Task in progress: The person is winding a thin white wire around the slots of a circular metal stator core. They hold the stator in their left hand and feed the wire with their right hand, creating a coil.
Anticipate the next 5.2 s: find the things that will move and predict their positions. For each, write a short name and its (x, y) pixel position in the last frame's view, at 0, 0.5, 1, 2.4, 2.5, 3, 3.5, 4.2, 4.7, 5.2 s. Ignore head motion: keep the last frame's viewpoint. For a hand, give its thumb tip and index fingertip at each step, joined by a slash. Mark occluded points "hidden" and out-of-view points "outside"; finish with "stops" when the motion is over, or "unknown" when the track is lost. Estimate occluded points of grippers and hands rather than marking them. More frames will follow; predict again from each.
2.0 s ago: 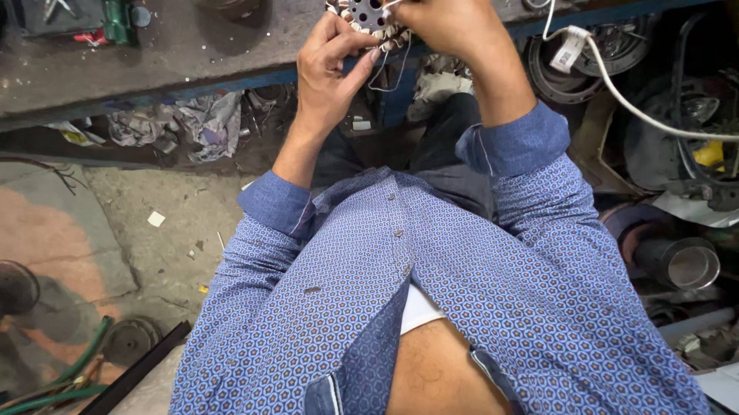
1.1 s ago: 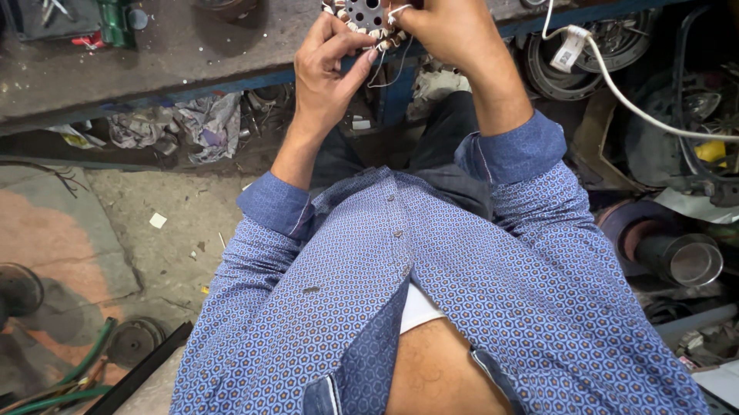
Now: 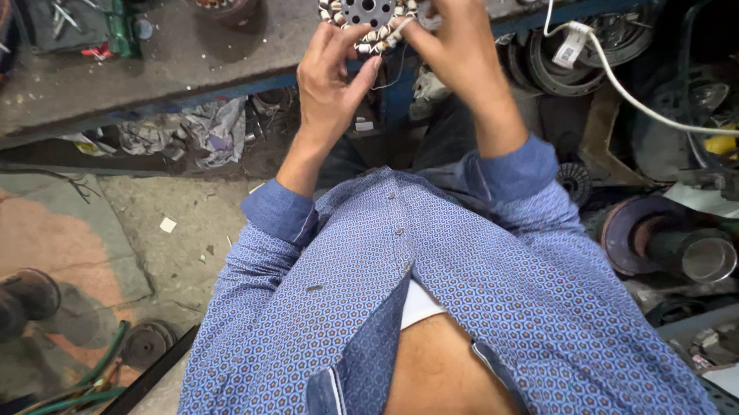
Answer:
circular stator with white-insulated coils: (368, 7) (360, 12) (356, 10) (370, 23) (371, 15) (360, 26) stops
thin white wire: (393, 71) (388, 60) (378, 78) (379, 82) (383, 76) (377, 92) (388, 85) (386, 110) (387, 111) (394, 99)
left hand: (377, 62)/(366, 30) (381, 54)/(380, 36) (379, 39)/(392, 18) (378, 48)/(377, 42) (376, 48)/(375, 43) (377, 55)/(374, 48) (397, 79)/(382, 63) (381, 95)/(372, 92) (391, 97)/(388, 99) (374, 101)/(371, 106)
right hand: (400, 19)/(420, 1) (378, 82)/(376, 82) (429, 72)/(437, 69) (385, 71)/(394, 58) (390, 68)/(396, 63) (392, 76)/(389, 86) (414, 90)/(417, 106) (404, 144)/(415, 153) (407, 159)/(414, 165) (432, 150)/(439, 156)

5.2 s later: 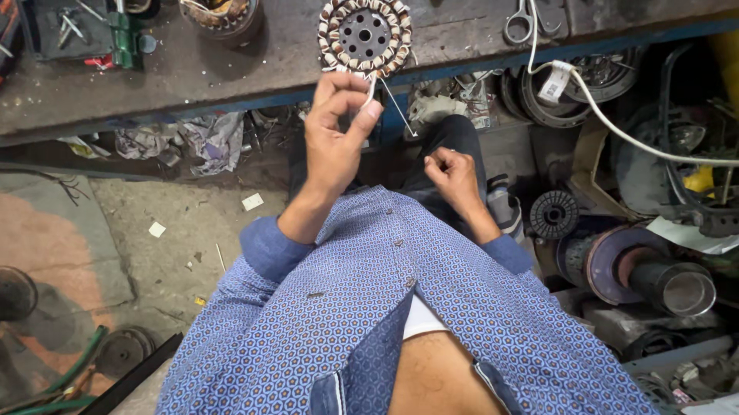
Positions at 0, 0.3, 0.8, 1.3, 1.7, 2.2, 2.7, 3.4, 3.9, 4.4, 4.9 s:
circular stator with white-insulated coils: (365, 35) (365, 35) (367, 31) (366, 31) (373, 31) (367, 30) (370, 28) (376, 25) (373, 27) stops
thin white wire: (395, 106) (406, 113) (385, 84) (383, 83) (391, 99) (421, 107) (423, 123) (407, 102) (412, 107) (414, 108) (409, 112)
left hand: (377, 106)/(373, 111) (344, 72)/(351, 75) (377, 78)/(379, 65) (375, 69)/(373, 50) (360, 51)/(361, 52) (363, 57)/(365, 52) (369, 63)/(365, 50) (390, 65)/(384, 56) (376, 61)/(371, 54) (381, 74)/(377, 62) (382, 71)/(373, 67)
right hand: (428, 159)/(434, 165) (449, 176)/(455, 176) (404, 132)/(414, 115) (375, 105)/(380, 89) (386, 130)/(380, 142) (463, 141)/(454, 158) (477, 158)/(496, 151) (396, 99)/(388, 111) (419, 120)/(410, 132) (418, 118)/(412, 130) (411, 122)/(405, 135)

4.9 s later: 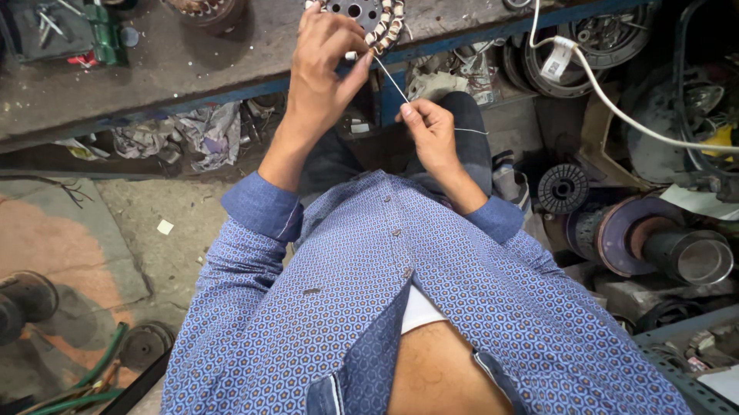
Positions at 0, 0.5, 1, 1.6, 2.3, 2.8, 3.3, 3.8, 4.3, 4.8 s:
circular stator with white-insulated coils: (354, 12) (357, 11) (373, 17) stops
thin white wire: (403, 97) (411, 88) (416, 69) (408, 76) (404, 127) (357, 129) (405, 136) (401, 101) (376, 78) (379, 91)
left hand: (368, 56)/(358, 52) (370, 54)/(368, 49) (404, 128)/(390, 106) (412, 146)/(404, 112) (346, 167)/(334, 172) (292, 171)/(304, 157) (364, 178)/(352, 176) (406, 250)/(377, 234) (394, 122)/(391, 105) (348, 144)/(351, 142)
right hand: (405, 107)/(400, 121) (436, 107)/(433, 131) (429, 84)/(410, 95) (432, 83)/(412, 102) (468, 67)/(455, 82) (419, 115)/(430, 96) (373, 173)/(368, 168) (437, 103)/(434, 100) (407, 130)/(408, 124) (376, 145)/(376, 139)

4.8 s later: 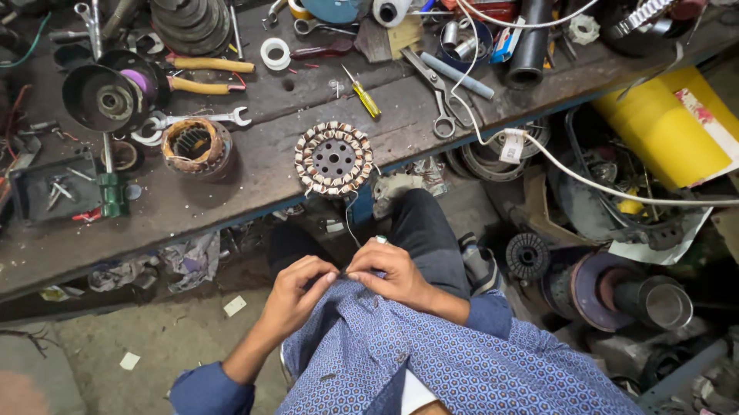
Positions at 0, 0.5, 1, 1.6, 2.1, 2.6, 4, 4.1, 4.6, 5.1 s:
thin white wire: (351, 228) (341, 235) (355, 219) (352, 235) (347, 207) (353, 193) (348, 194) (345, 194) (328, 208) (337, 215)
left hand: (332, 276)/(333, 273) (344, 260)/(347, 264) (348, 258)/(346, 260) (351, 245)/(340, 238) (334, 220)/(342, 208) (332, 223)/(339, 208) (344, 210)/(354, 216) (341, 208)/(350, 211) (332, 206)/(338, 212) (354, 266)/(358, 269)
right hand: (356, 273)/(355, 268) (359, 254)/(357, 250) (353, 250)/(352, 239) (375, 224)/(377, 220) (352, 189)/(354, 186) (344, 188)/(344, 183) (339, 202)/(333, 196) (337, 200)/(331, 194) (343, 208)/(332, 196) (352, 232)/(350, 228)

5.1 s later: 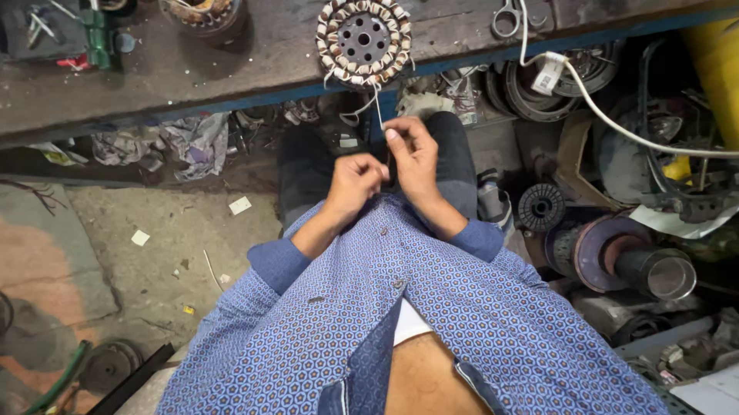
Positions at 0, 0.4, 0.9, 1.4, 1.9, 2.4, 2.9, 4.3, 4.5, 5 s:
thin white wire: (376, 108) (383, 122) (385, 108) (384, 116) (403, 131) (440, 137) (436, 144) (433, 167) (446, 174) (384, 127)
left hand: (381, 171)/(385, 176) (355, 200)/(351, 198) (372, 82)/(372, 74) (390, 69)/(376, 64) (361, 77)/(375, 64) (369, 81)/(381, 67) (371, 81)/(386, 61) (405, 150)/(411, 136) (438, 188)/(449, 152) (429, 180)/(427, 135)
right hand: (390, 132)/(388, 126) (386, 129)/(374, 123) (396, 127)/(385, 119) (389, 147)/(380, 146) (424, 175)/(426, 175) (490, 193)/(491, 190) (501, 173)/(514, 183) (490, 207)/(506, 218) (527, 205)/(529, 193) (435, 160)/(430, 149)

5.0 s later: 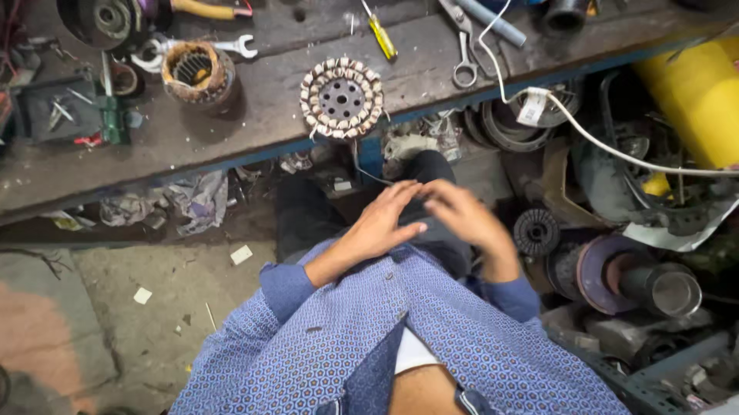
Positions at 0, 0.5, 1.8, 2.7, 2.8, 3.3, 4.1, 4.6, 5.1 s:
thin white wire: (379, 179) (364, 193) (355, 182) (335, 165) (337, 170) (331, 163) (335, 156) (333, 159) (330, 162)
left hand: (425, 226)/(419, 185) (361, 195)/(359, 200) (329, 176)/(328, 156) (327, 143)/(333, 131) (321, 132)/(326, 121) (330, 115)/(331, 108) (337, 121)/(346, 108) (333, 119)/(343, 108) (335, 114)/(341, 107)
right hand: (430, 205)/(424, 195) (419, 193)/(412, 191) (386, 184)/(382, 177) (355, 166)/(358, 147) (352, 164)/(354, 141) (354, 162)/(348, 135) stops

